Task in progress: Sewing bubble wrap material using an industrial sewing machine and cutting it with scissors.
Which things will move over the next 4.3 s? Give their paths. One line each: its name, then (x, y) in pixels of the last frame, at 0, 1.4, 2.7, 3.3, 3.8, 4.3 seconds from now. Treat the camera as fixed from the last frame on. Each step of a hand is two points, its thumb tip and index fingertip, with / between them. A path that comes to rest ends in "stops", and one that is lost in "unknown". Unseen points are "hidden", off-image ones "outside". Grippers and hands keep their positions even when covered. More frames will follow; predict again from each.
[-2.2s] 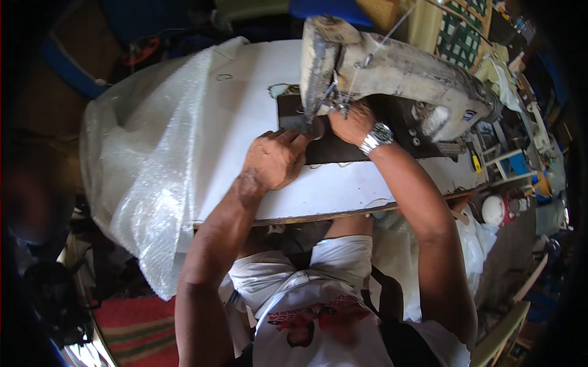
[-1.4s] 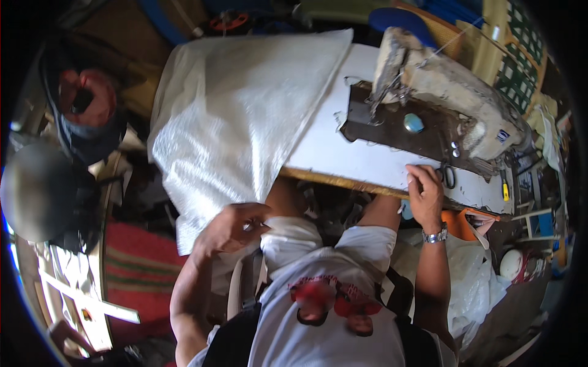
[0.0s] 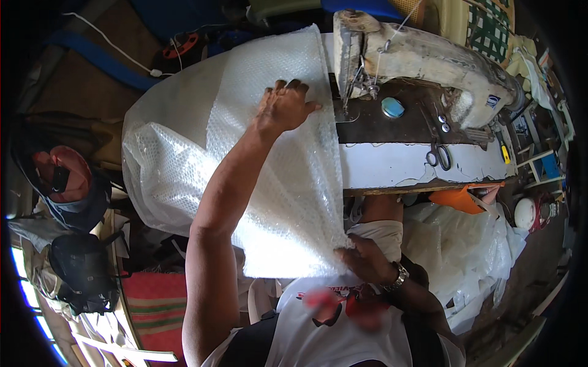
translucent bubble wrap sheet: (248, 156) (269, 156) (273, 149) (281, 146) (272, 136) (257, 138)
left hand: (314, 104)/(305, 88) (332, 98)/(334, 89) (333, 100)/(334, 87) (330, 99)/(337, 81) (347, 155)/(345, 132) (346, 154)/(343, 131)
right hand: (338, 256)/(333, 240) (364, 216)/(360, 190) (371, 215)/(367, 179) (360, 211)/(367, 172) (371, 206)/(369, 176) (362, 117)/(353, 111)

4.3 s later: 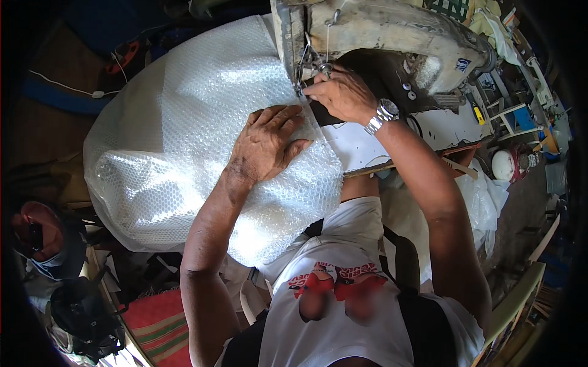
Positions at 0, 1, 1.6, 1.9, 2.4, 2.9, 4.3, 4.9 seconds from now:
translucent bubble wrap sheet: (210, 142) (212, 135) (212, 133) (212, 137) (208, 139) (216, 125) (234, 145) (227, 165)
left hand: (306, 144)/(299, 119) (305, 142)/(298, 115) (304, 141)/(298, 116) (302, 142)/(298, 116) (294, 117)/(299, 102) (305, 129)/(310, 119) (196, 89)/(169, 84) (180, 137)/(173, 140)
right hand: (319, 98)/(308, 93) (327, 109)/(308, 95) (331, 94)/(317, 89) (314, 90)/(316, 86) (319, 135)/(322, 133) (472, 9)/(484, 10) (381, 215)/(375, 192) (302, 239)/(304, 230)

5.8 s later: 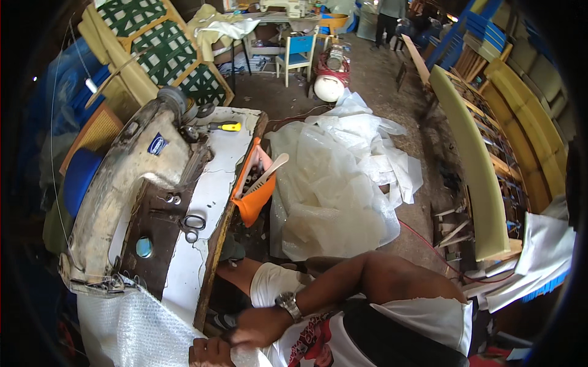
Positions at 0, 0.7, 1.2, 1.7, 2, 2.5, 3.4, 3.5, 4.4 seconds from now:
translucent bubble wrap sheet: (142, 330) (127, 336) (154, 334) (150, 338) (149, 351) (143, 343) (148, 319) (143, 324) (126, 330)
left hand: (224, 351)/(226, 346) (170, 337)/(164, 325) (105, 304)/(100, 297) (117, 276)/(110, 269) (118, 285)/(113, 277) (111, 283)/(105, 273) (98, 287)/(86, 277) (94, 290)/(80, 282) outside
right hand: (247, 351)/(241, 340) (193, 335)/(187, 332) (195, 332)/(193, 324) (197, 318)/(190, 317) (197, 320)/(192, 320) (183, 315)/(179, 313) (154, 308)/(153, 302) (149, 311)/(149, 306) (192, 350)/(179, 348)

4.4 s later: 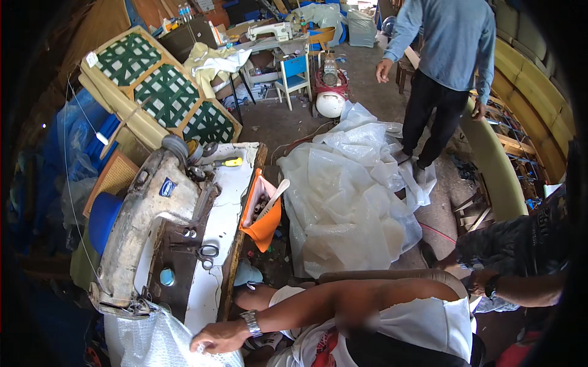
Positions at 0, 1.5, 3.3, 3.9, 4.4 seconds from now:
translucent bubble wrap sheet: (152, 339) (166, 366) (161, 347) (157, 347) (156, 348)
left hand: outside (232, 342)/(222, 347) (146, 301)/(137, 290) (134, 299)/(128, 289) (126, 296)/(120, 285)
right hand: (205, 353)/(195, 351) (252, 340)/(247, 340) (205, 320)/(194, 318) (195, 322)/(181, 318) (181, 317)/(169, 312)

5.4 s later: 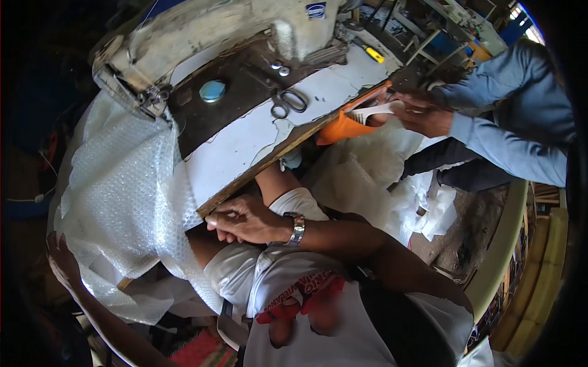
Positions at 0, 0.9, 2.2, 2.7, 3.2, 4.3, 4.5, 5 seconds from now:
translucent bubble wrap sheet: (129, 202) (117, 208) (134, 205) (130, 222) (119, 202) (124, 204) (124, 203) (119, 201)
left hand: (63, 237)/(56, 232) (200, 252)/(184, 251) (111, 242)/(111, 240) (71, 199)/(65, 201) (155, 283)/(138, 251) (229, 258)/(208, 253) (231, 259)/(212, 251) (177, 171)/(168, 156)
right hand: (211, 219)/(211, 228) (202, 224)/(206, 226) (216, 251)/(213, 251) (205, 298)/(210, 311) (188, 335)/(187, 320) (227, 198)/(212, 187) (218, 186)/(199, 176) (214, 189)/(197, 182)

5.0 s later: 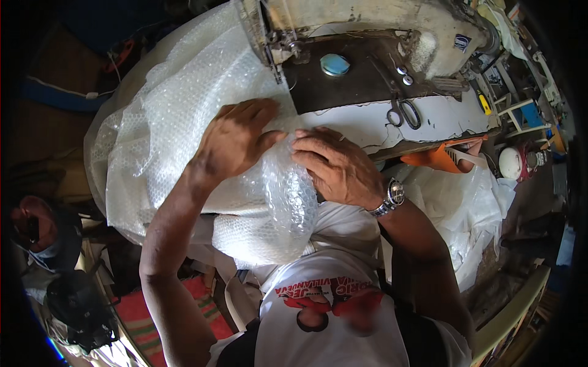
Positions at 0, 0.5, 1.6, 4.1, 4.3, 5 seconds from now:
translucent bubble wrap sheet: (198, 138) (224, 141) (196, 121) (234, 111) (228, 130) (192, 127)
left hand: (282, 135)/(278, 115) (229, 82)/(235, 71) (255, 40)/(257, 31) (122, 127)/(122, 130) (160, 112)/(176, 128) (285, 180)/(276, 157)
right hand: (310, 170)/(297, 156) (284, 187)/(288, 177) (297, 133)/(288, 122) (255, 235)/(248, 203) (241, 263)/(230, 237) (311, 162)/(306, 137)

